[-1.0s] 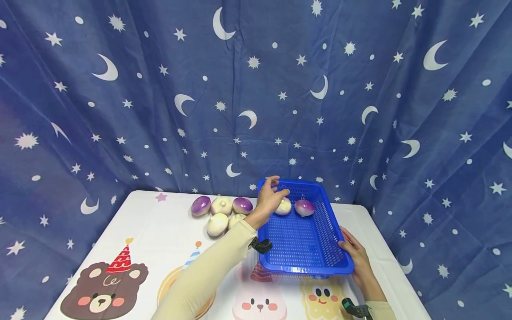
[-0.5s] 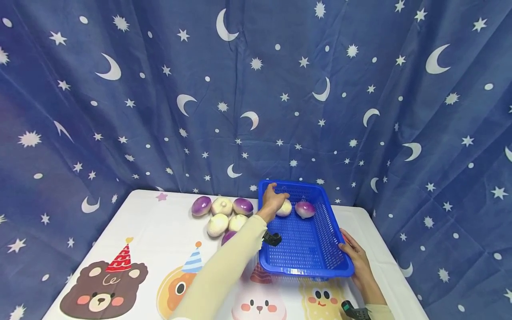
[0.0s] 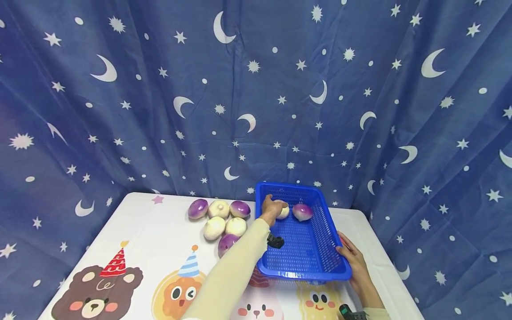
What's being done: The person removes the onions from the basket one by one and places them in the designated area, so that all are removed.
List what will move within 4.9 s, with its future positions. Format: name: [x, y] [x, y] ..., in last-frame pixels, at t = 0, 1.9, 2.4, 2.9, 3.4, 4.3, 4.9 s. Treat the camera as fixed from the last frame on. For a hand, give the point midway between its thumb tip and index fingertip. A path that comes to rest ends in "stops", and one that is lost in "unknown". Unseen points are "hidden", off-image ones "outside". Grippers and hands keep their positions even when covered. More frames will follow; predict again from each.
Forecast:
white onion with a purple tinge: [281, 211] [285, 212] [289, 205] [291, 206] [288, 207] [256, 211] [237, 215]
left hand: [278, 199] [284, 207] [288, 200] [291, 200] [286, 203] [255, 206] [235, 211]

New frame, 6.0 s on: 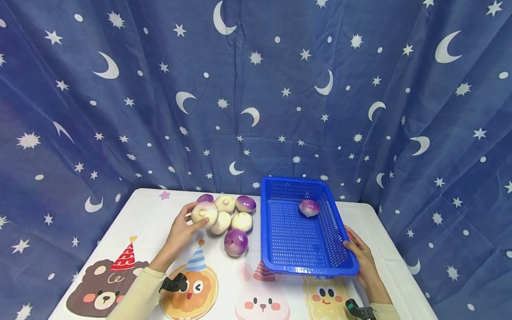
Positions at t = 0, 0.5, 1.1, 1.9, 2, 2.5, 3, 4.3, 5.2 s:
white onion with a purple tinge: [205, 215] [199, 220] [198, 222] stops
left hand: [202, 210] [194, 214] [194, 216] [188, 214] [186, 212] [194, 206] [210, 199] [265, 183] [293, 181]

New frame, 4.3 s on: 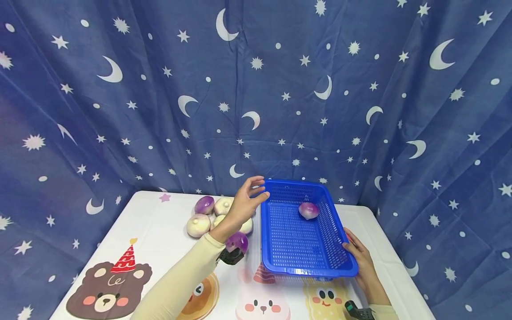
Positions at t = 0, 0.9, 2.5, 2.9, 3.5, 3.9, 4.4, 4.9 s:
purple onion: [309, 211] [309, 211] hidden hidden [311, 214] [313, 215] [314, 221] [315, 211]
left hand: [266, 185] [293, 183] unknown

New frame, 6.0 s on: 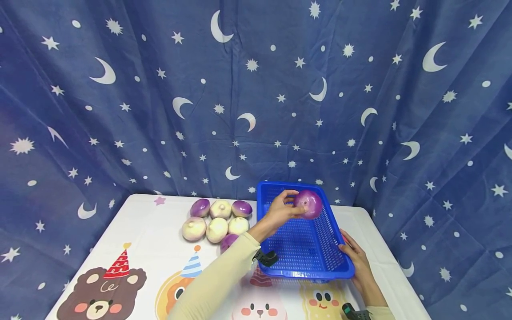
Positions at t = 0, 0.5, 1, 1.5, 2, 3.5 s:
purple onion: [308, 204] [298, 208] [281, 215] [261, 220] [244, 226] [209, 246]
left hand: [302, 202] [292, 205] [276, 212] [256, 217] [239, 223] [205, 243]

